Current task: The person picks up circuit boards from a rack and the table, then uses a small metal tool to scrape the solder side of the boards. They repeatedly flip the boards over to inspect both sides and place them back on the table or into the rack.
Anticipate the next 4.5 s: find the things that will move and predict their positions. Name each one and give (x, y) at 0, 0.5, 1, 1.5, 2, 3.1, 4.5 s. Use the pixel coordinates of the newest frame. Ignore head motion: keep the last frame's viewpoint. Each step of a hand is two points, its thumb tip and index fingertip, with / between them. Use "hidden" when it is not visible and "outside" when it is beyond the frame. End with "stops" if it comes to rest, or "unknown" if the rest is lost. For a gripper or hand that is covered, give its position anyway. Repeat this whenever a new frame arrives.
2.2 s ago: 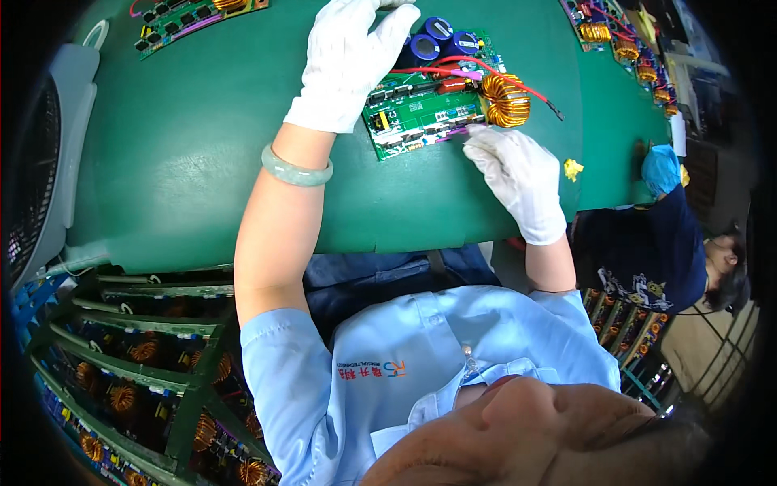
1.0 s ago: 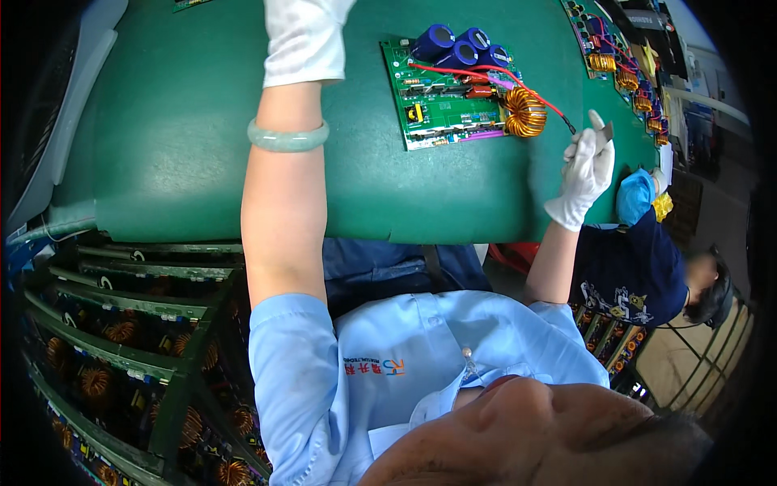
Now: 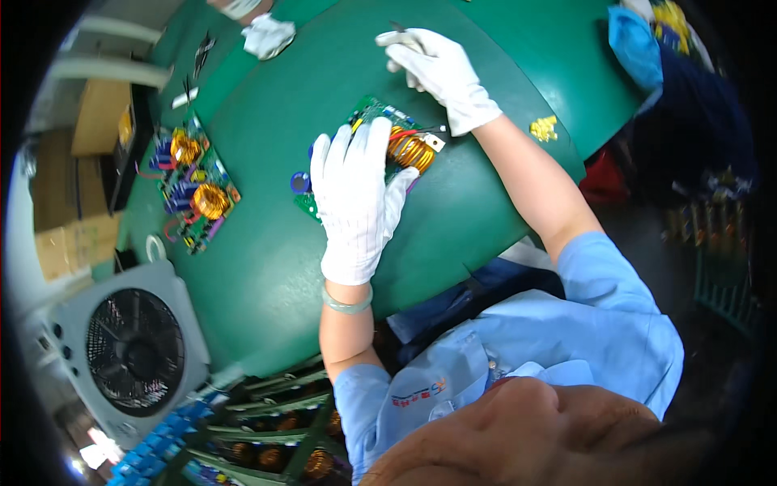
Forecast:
green circuit board with copper coil and blue capacitors: (391, 148) (369, 147) (366, 166) (325, 198) (326, 195) (332, 163) (343, 159)
small flat metal blade: (398, 28) (412, 16) (407, 18) (401, 23) (401, 25) (397, 54) (408, 68)
left hand: (411, 171)/(381, 122) (410, 148)/(387, 125) (421, 193)/(411, 166) (278, 286)/(262, 283) (338, 230)/(300, 223) (278, 207)/(302, 173) (283, 198)/(311, 167)
right hand: (392, 50)/(382, 44) (406, 34)/(395, 31) (399, 37)/(389, 33) (396, 42)/(386, 40) (397, 44)/(386, 40) (393, 83)/(375, 81) (397, 100)/(388, 89)

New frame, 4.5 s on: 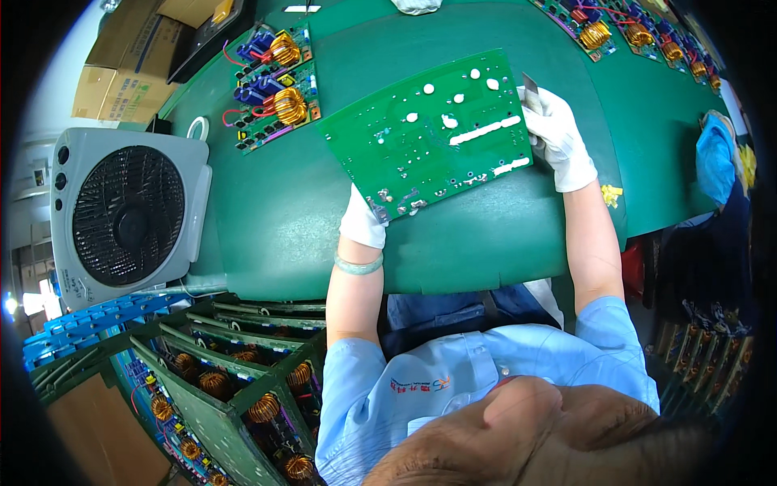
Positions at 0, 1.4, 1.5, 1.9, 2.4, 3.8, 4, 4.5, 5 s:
green circuit board with copper coil and blue capacitors: (431, 134) (437, 135) (437, 135) (435, 134) (432, 133) (430, 135) (428, 135) (429, 140) (467, 129)
small flat metal blade: (531, 87) (532, 82) (532, 82) (533, 84) (533, 85) (530, 85) (530, 86) (533, 86) (546, 71)
left hand: (366, 137)/(406, 124) (378, 130)/(421, 122) (379, 130)/(422, 122) (375, 135)/(419, 128) (369, 142)/(414, 137) (372, 140)/(409, 129) (371, 140)/(408, 129) (371, 149)/(401, 135) (376, 156)/(404, 128)
right hand: (512, 107)/(504, 95) (519, 105)/(506, 89) (519, 105)/(505, 89) (520, 106)/(506, 89) (516, 108)/(504, 94) (513, 105)/(501, 97) (514, 105)/(502, 96) (516, 107)/(504, 95) (532, 89)/(520, 70)

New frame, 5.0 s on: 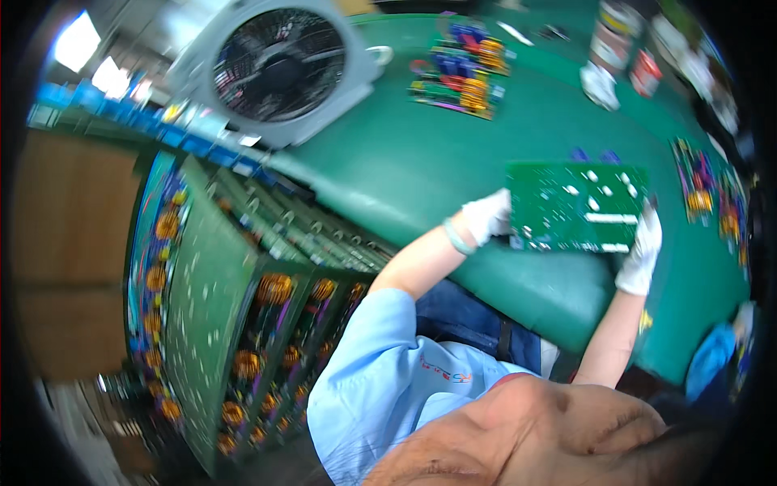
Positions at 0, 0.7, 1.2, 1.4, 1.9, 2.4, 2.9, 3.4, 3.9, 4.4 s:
green circuit board with copper coil and blue capacitors: (577, 207) (181, 298) (169, 435) (180, 443) (187, 440) (189, 441) (192, 450) hidden hidden hidden
left hand: (519, 174)/(545, 171) (214, 340)/(189, 312) (183, 423)/(182, 442) (188, 429)/(188, 444) (194, 433)/(190, 446) (195, 438)/(191, 452) (192, 445)/(193, 458) (160, 437)/(158, 458) (477, 158)/(477, 145) (539, 143)/(540, 147)
right hand: (637, 208)/(636, 191) (626, 185)/(621, 171) (599, 184)/(591, 163) (578, 183)/(570, 161) (565, 183)/(557, 162) (566, 187)/(558, 166) (589, 196)/(579, 175) (607, 195)/(602, 182) (618, 199)/(618, 182) (680, 195)/(699, 196)

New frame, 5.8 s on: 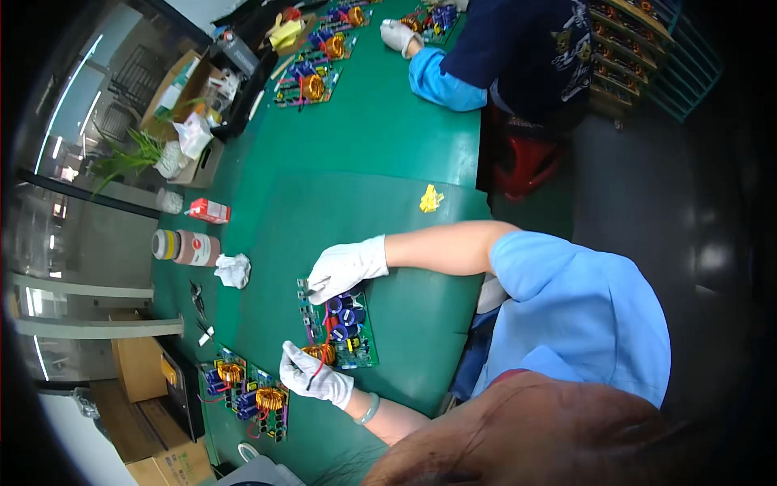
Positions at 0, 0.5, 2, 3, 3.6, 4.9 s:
green circuit board with copper coil and blue capacitors: (336, 323) (335, 324) (346, 310) (362, 316) (397, 324) (410, 317)
small flat metal blade: hidden hidden (329, 262) hidden hidden (339, 314)
left hand: (291, 344)/(291, 350) (325, 340)/(320, 332) (326, 342)/(328, 335) (344, 342)/(320, 335) (365, 342)/(341, 330) (372, 339)/(338, 329)
right hand: (320, 304)/(331, 288) (327, 305)/(342, 279) (332, 284)/(351, 270) (312, 285)/(319, 274) (362, 317)/(359, 302) (352, 322)/(356, 297)

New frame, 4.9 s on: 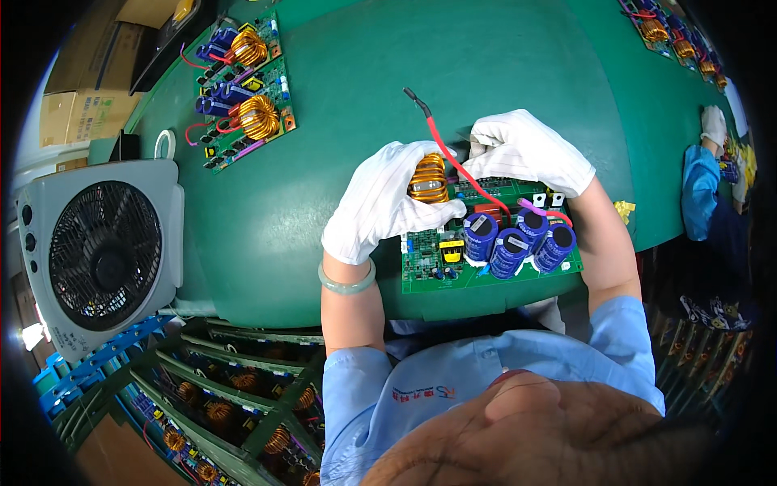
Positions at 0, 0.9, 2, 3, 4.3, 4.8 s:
green circuit board with copper coil and blue capacitors: (488, 231) (491, 225) (483, 227) (470, 211) (491, 231) (467, 215)
small flat metal blade: (460, 146) (504, 124) (512, 127) (511, 142) (509, 120) (508, 108)
left hand: (457, 211)/(443, 156) (446, 205)/(441, 154) (443, 211)/(433, 157) (439, 191)/(427, 147) (442, 229)/(432, 172) (427, 208)/(410, 154)
right hand: (466, 173)/(493, 159) (504, 149)/(529, 151) (518, 169)/(537, 147) (525, 199)/(534, 170) (516, 154)/(514, 149) (507, 139)/(505, 137)

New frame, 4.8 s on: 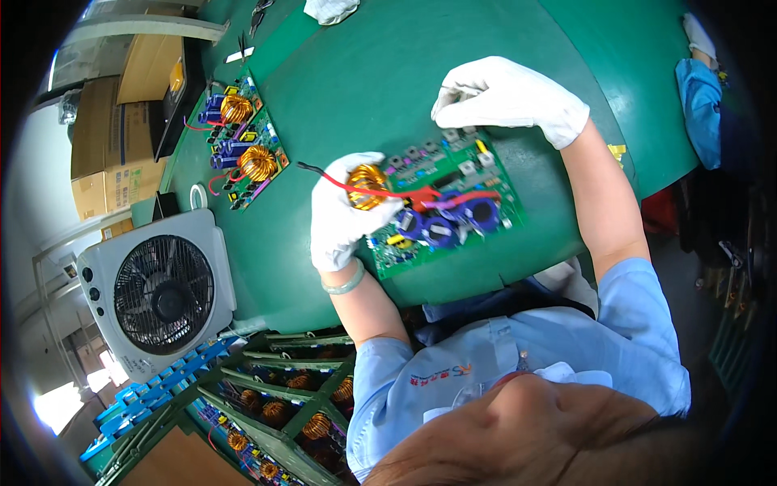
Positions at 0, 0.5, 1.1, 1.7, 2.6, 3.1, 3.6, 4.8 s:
green circuit board with copper coil and blue capacitors: (435, 202) (408, 186) (392, 173) (429, 157) (426, 158) (445, 146) (431, 147) (430, 152)
small flat metal blade: (438, 93) (438, 83) (460, 56) (474, 69) (497, 92) (512, 84) hidden (513, 81)
left hand: (400, 204)/(375, 161) (372, 187)/(352, 152) (358, 167)/(352, 141) (395, 166)/(362, 137) (346, 137)/(358, 132) (376, 207)/(391, 155) (382, 225)/(419, 206) (384, 174)/(379, 142)
right hand: (445, 122)/(451, 119) (441, 112)/(452, 109) (457, 85)/(483, 78) (450, 77)/(451, 70) (492, 133)/(473, 111) (506, 120)/(491, 107) (517, 130)/(504, 130) (504, 119)/(480, 105)

